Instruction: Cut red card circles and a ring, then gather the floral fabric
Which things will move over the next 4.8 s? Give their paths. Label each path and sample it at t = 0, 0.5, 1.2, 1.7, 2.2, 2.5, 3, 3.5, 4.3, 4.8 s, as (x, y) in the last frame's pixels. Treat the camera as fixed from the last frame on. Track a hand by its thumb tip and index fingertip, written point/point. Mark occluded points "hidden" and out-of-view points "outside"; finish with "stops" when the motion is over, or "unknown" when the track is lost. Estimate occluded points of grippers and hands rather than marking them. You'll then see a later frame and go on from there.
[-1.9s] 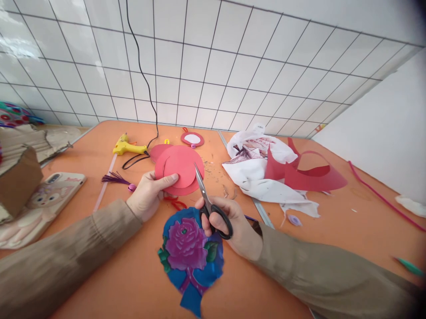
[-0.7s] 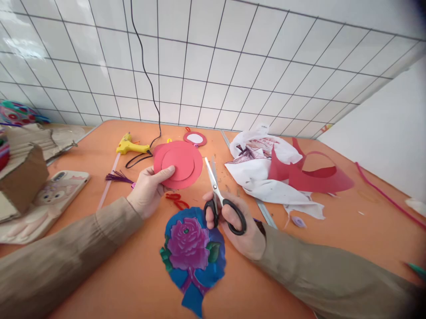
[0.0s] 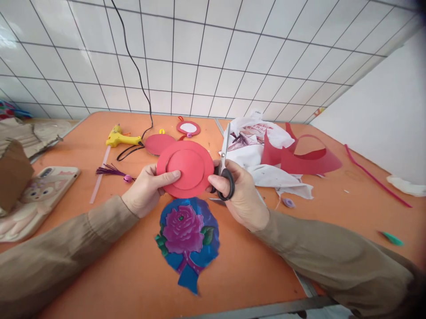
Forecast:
black-handled scissors: (223, 166) (222, 166) (221, 166) (219, 168) (199, 190) (201, 189) (203, 185) stops
red card ring: (186, 169) (188, 174) (189, 173) (180, 165) (169, 154) (173, 159) (179, 168) stops
small red card circle: (185, 169) (187, 174) (188, 173) (178, 165) (169, 154) (173, 159) (179, 167) stops
left hand: (184, 171)/(186, 168) (182, 172)/(186, 171) (178, 168)/(185, 170) (175, 165)/(179, 163) (170, 160)/(168, 153) (174, 164)/(174, 154) (180, 171)/(183, 168) (178, 170)/(180, 166) (179, 173)/(181, 170) (179, 173)/(180, 170)
right hand: (209, 175)/(213, 167) (207, 180)/(210, 172) (207, 180)/(210, 171) (218, 176)/(208, 174) (206, 198)/(194, 202) (209, 199)/(194, 202) (209, 200)/(195, 197) stops

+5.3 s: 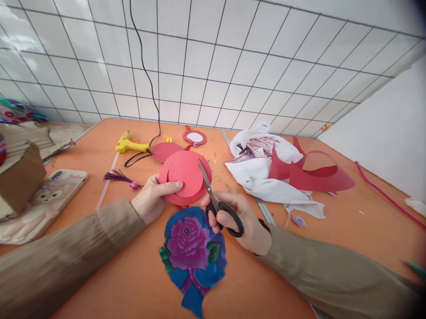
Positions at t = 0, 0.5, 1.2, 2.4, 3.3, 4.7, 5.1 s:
small red card circle: (185, 178) (184, 177) (183, 176) stops
left hand: (186, 182)/(188, 179) (184, 181)/(186, 176) (183, 180)/(185, 176) (182, 175)/(183, 170) (182, 177)/(183, 173) (184, 176)/(186, 167) (185, 179)/(188, 170)

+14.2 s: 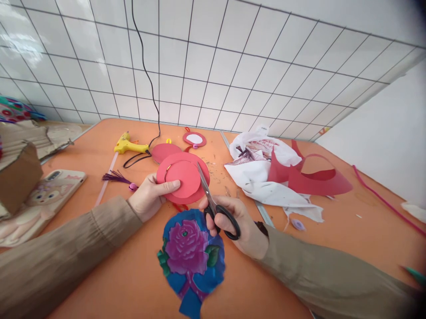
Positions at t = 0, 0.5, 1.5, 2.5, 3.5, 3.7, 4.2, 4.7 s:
black-handled scissors: (210, 199) (209, 200) (209, 200) (209, 201) (209, 201) (209, 201) (211, 200) (206, 208)
red card ring: (183, 177) (181, 176) (180, 175) (179, 176) (179, 176) (180, 175) (180, 174) (178, 190)
right hand: (215, 218)/(201, 210) (214, 218)/(202, 211) (212, 217)/(203, 212) (210, 217)/(201, 211) (212, 219)/(202, 213) (212, 219)/(202, 212) (213, 218)/(203, 212) (220, 230)/(201, 224)

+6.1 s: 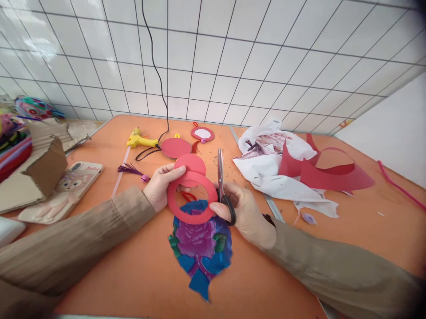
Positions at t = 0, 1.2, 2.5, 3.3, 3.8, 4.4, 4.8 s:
black-handled scissors: (222, 191) (214, 223) (233, 178) (232, 180) (231, 179) (234, 177) (231, 178)
red card ring: (192, 198) (182, 247) (199, 187) (198, 182) (198, 184) (200, 180) (199, 179)
small red card circle: (190, 168) (212, 180) stops
left hand: (190, 167)/(192, 171) (210, 179)/(205, 175) (186, 170)/(190, 182) (183, 173)/(188, 182) (187, 182)/(191, 188) (195, 197)/(195, 198) (199, 196)/(199, 194)
right hand: (209, 209)/(209, 192) (208, 250)/(203, 230) (217, 193)/(218, 185) (217, 195)/(217, 183) (215, 196)/(218, 184) (216, 194)/(219, 183) (214, 197)/(216, 186)

